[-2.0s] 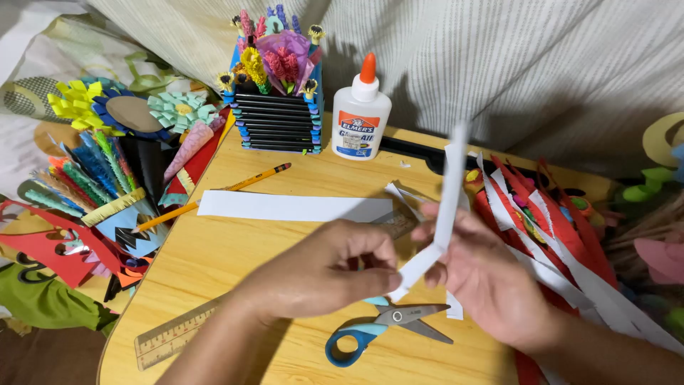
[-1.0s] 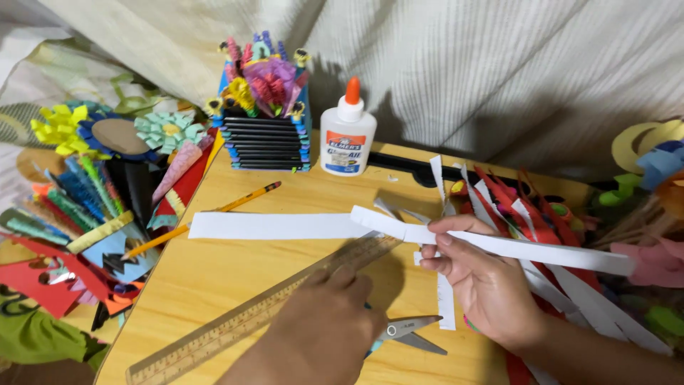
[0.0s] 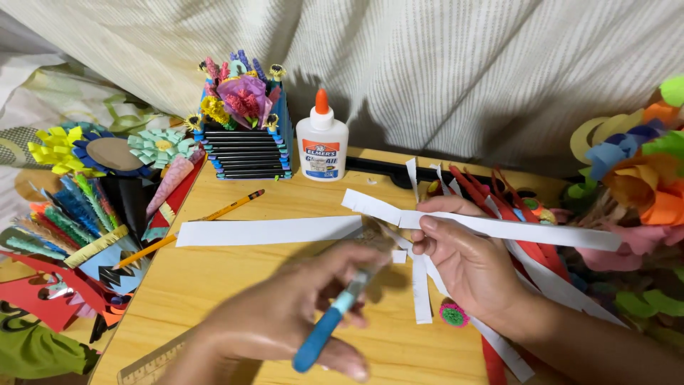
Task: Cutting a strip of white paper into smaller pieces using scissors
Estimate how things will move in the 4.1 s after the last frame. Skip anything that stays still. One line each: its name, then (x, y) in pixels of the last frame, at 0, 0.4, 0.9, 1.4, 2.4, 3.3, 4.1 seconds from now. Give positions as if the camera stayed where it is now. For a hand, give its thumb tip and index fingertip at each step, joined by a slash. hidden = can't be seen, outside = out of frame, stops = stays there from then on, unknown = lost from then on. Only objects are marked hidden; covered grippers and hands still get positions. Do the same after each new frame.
blue-handled scissors: (346, 299) (380, 279) (399, 271) (401, 273) (402, 282) stops
folded white paper strip: (479, 227) (512, 230) (507, 246) (506, 251) (501, 259) stops
left hand: (359, 372)/(388, 263) (408, 325)/(384, 285) (424, 304)/(392, 269) (428, 317)/(403, 262) (400, 327)/(404, 265) (400, 324)/(397, 290) (401, 328)/(393, 294)
right hand: (427, 224)/(424, 210) (451, 212)/(447, 201) (443, 229)/(436, 221) (433, 243)/(438, 226) (432, 253)/(438, 236) stops

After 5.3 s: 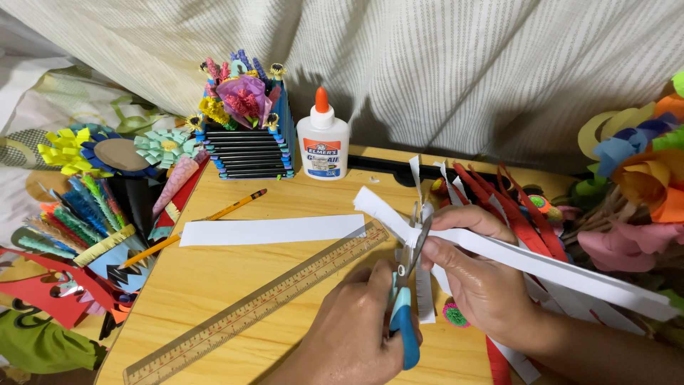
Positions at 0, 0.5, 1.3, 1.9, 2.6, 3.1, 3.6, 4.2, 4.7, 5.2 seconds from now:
folded white paper strip: (507, 255) (505, 252) (503, 251) (500, 251) (491, 248) stops

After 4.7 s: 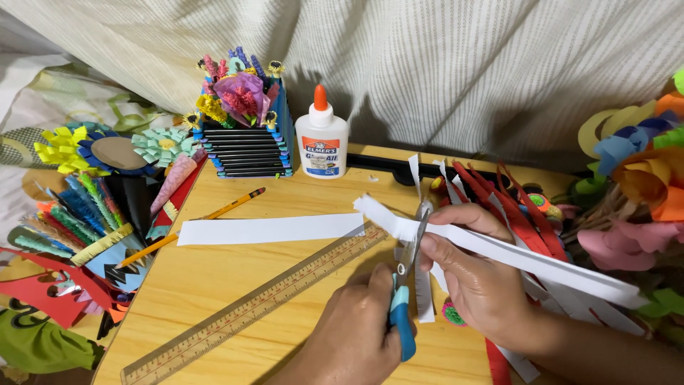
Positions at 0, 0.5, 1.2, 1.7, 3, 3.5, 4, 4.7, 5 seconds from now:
folded white paper strip: (489, 247) (488, 247) (484, 247) (481, 246) (481, 245) (478, 243) stops
left hand: (391, 322)/(395, 286) (389, 323)/(393, 287) (401, 323)/(402, 290) (395, 324)/(398, 287) (399, 321)/(401, 287) (403, 321)/(409, 282) (402, 324)/(410, 276) (401, 321)/(404, 278) (395, 317)/(398, 277)

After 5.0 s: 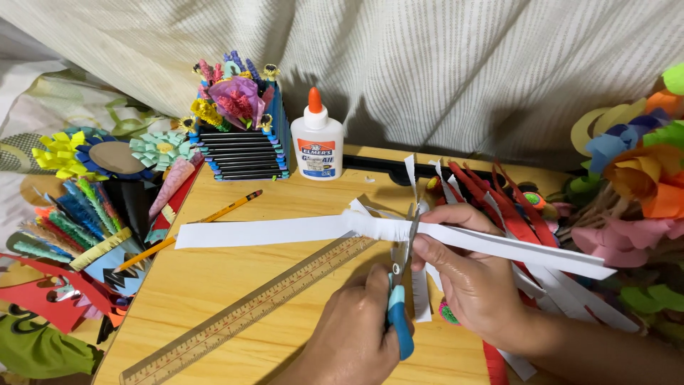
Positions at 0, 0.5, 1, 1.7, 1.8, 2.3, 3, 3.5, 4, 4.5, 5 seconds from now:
folded white paper strip: (469, 240) (465, 236) (464, 238) (464, 238) (462, 237) (461, 238) (457, 236) stops

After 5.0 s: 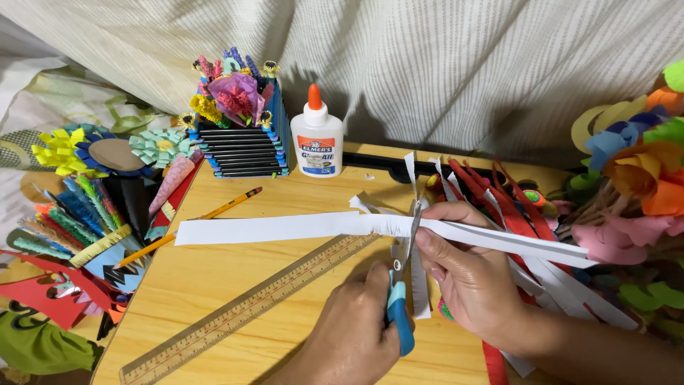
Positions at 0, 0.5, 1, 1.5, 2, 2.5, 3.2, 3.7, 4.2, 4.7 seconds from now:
left hand: (390, 316)/(394, 281) (389, 316)/(392, 279) (394, 318)/(392, 285) (397, 318)/(389, 291) (398, 319)/(390, 283) (401, 318)/(401, 293) (394, 313)/(394, 287) stops

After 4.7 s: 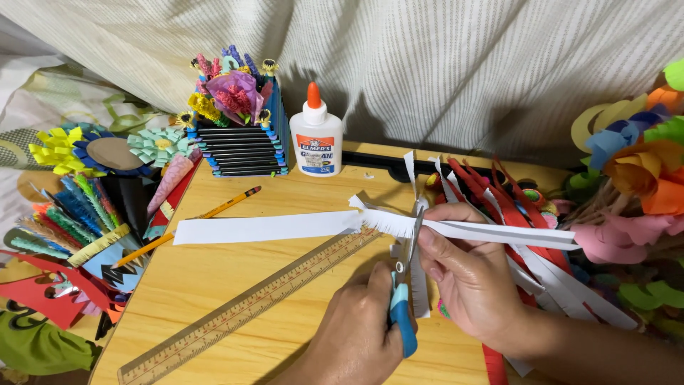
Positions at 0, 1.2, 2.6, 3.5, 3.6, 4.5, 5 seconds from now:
blue-handled scissors: (401, 275) (402, 275) (399, 274) (397, 272) (398, 272) (398, 272) (383, 271)
folded white paper strip: (442, 229) (437, 229) (433, 225) (430, 224) (429, 225) (429, 225) (441, 208)
left hand: (396, 317)/(396, 285) (405, 319)/(398, 290) (388, 317)/(390, 283) (388, 314)/(390, 282) (400, 315)/(391, 284) (396, 316)/(393, 281) (362, 315)/(368, 301)
right hand: (425, 235)/(430, 221) (422, 238)/(428, 225) (422, 235)/(420, 220) (420, 234)/(413, 219) (420, 235)/(415, 227) (420, 235)/(418, 226) (435, 216)/(426, 199)

